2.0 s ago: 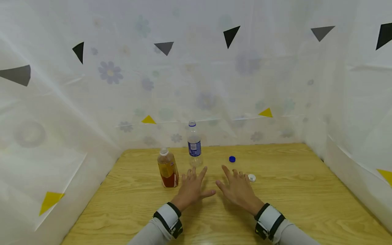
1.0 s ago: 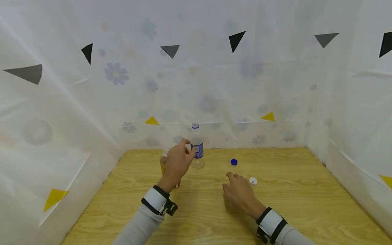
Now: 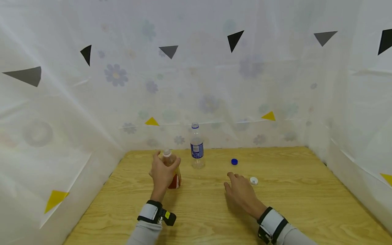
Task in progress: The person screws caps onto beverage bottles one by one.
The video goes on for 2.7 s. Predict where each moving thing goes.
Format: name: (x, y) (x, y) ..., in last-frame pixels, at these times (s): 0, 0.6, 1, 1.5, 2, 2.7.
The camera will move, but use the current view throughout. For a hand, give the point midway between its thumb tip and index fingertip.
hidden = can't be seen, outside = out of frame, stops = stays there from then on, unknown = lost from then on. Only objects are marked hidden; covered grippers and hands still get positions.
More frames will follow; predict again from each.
amber tea bottle: (171, 170) (171, 171) (176, 169) (202, 173) (211, 176) (211, 176)
left hand: (171, 154) (173, 158) (179, 157) (209, 164) (217, 167) (218, 168)

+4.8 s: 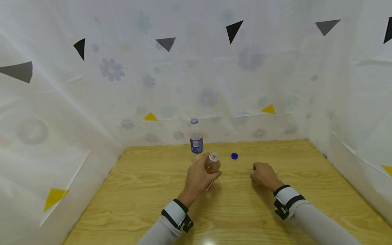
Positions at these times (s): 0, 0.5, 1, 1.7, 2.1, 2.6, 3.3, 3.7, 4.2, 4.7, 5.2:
white bottle cap: hidden (252, 166) (254, 169) (246, 165) (235, 152) (220, 151) (216, 154) stops
right hand: (255, 173) (254, 168) (256, 170) (245, 166) (234, 154) (219, 153) (215, 154) (216, 155) (218, 157) (215, 156) (213, 157)

